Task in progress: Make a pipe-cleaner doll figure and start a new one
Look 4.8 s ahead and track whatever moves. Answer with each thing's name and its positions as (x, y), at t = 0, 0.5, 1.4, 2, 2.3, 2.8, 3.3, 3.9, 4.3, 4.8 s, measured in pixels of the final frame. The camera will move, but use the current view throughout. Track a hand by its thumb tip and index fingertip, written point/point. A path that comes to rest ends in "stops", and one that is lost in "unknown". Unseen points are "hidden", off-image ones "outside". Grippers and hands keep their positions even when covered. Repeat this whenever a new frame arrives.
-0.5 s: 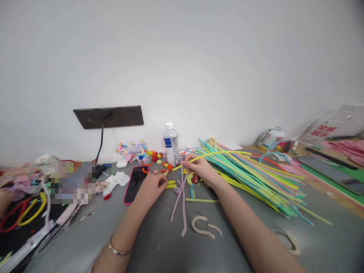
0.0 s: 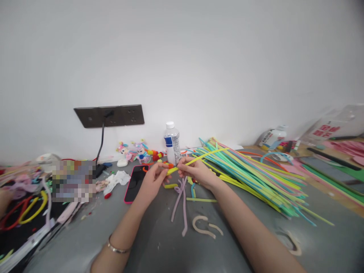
long yellow pipe cleaner: (197, 159) (198, 158) (195, 155) (210, 149) (212, 149) (218, 154) (211, 151) (206, 210) (215, 162) (197, 146)
left hand: (169, 169)/(168, 170) (171, 170)/(173, 170) (172, 172)/(172, 169) (172, 173)/(171, 168) (169, 174)/(171, 169) (169, 175)/(174, 174) (174, 173)/(174, 178) (163, 166)/(163, 170) (165, 165)/(164, 171) (175, 173)/(173, 171)
right hand: (177, 167)/(179, 168) (175, 170)/(181, 167) (176, 167)/(179, 166) (176, 167)/(178, 167) (177, 167)/(178, 168) (178, 170)/(180, 171) (174, 173)/(176, 174) (163, 182)/(163, 175) (172, 168)/(170, 168) (176, 168)/(177, 166)

